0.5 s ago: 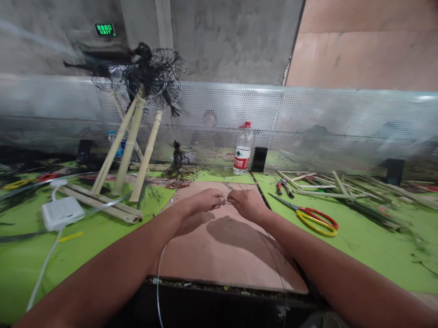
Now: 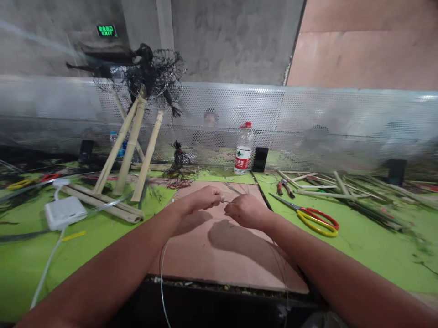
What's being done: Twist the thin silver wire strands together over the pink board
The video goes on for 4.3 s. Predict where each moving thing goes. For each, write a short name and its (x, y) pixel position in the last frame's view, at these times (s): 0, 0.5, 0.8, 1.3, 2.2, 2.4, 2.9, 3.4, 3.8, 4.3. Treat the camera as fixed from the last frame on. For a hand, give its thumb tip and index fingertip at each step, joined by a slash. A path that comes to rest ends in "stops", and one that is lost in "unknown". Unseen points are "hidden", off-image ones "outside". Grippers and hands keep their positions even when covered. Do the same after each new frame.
thin silver wire loop: (225, 202) (232, 203) (234, 202) (227, 188) (224, 183) stops
left hand: (223, 204)/(217, 205) (224, 206)/(222, 203) (226, 203)/(222, 202) (211, 192)/(209, 190) (206, 186)/(204, 185) (207, 187)/(204, 186) (205, 186)/(202, 184) (206, 186)/(204, 184) (206, 185)/(203, 184) (207, 188)/(204, 187)
right hand: (229, 212)/(232, 216) (240, 187)/(235, 187) (232, 209)/(226, 212) (248, 197)/(246, 205) (254, 191)/(246, 200) (251, 200)/(247, 207) (253, 195)/(244, 199) (244, 211)/(240, 209) (242, 199)/(234, 187) (244, 188)/(244, 194)

